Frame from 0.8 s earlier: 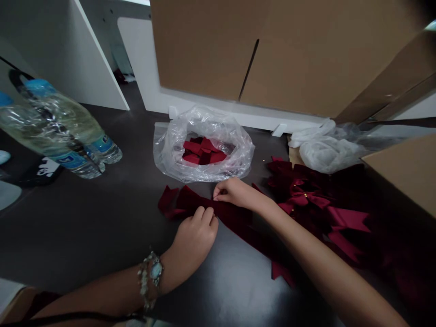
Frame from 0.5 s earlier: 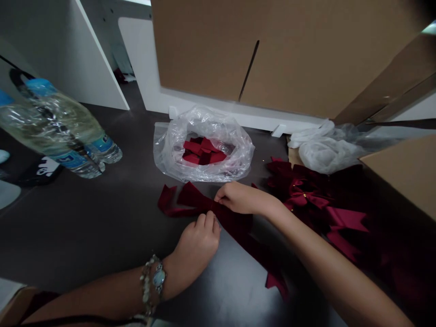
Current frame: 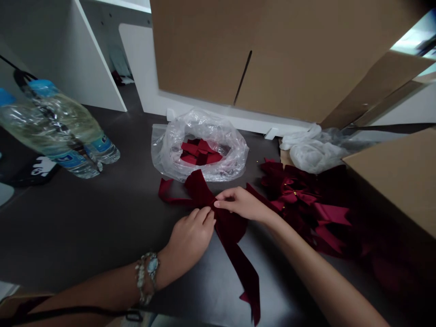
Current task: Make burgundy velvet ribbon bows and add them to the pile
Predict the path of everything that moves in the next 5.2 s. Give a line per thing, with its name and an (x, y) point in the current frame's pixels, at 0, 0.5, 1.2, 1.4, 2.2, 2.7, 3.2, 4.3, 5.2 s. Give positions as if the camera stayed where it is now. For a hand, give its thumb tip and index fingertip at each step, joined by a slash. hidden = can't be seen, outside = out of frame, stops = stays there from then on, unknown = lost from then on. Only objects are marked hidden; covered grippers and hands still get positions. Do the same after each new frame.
burgundy velvet ribbon bow: (217, 212) (221, 212) (221, 216) (221, 217) (215, 210) (221, 214) (223, 225) (205, 235) (231, 205)
left hand: (211, 220)/(214, 214) (221, 212)/(216, 207) (221, 216)/(222, 209) (221, 218)/(223, 209) (218, 210)/(219, 208) (223, 217)/(226, 210) (213, 219)/(228, 218) (194, 180)/(213, 182) (208, 193)/(214, 199)
right hand: (215, 204)/(217, 210) (223, 209)/(220, 216) (225, 213)/(217, 216) (222, 211)/(214, 213) (222, 222)/(221, 220) (237, 201)/(240, 207) (319, 184)/(286, 206) (204, 242)/(214, 244) (237, 201)/(238, 206)

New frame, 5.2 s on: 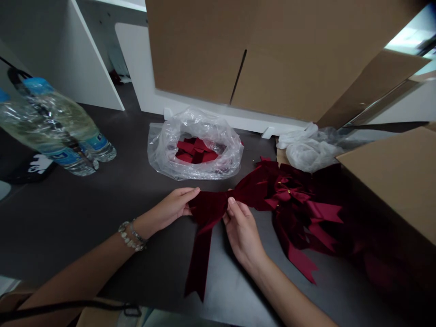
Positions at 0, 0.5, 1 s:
burgundy velvet ribbon bow: (223, 202) (223, 201) (211, 215)
left hand: (202, 190)/(208, 196) (198, 187)/(207, 192) (210, 200)/(217, 207)
right hand: (229, 198)/(231, 203) (230, 198)/(230, 203) (223, 216)/(211, 206)

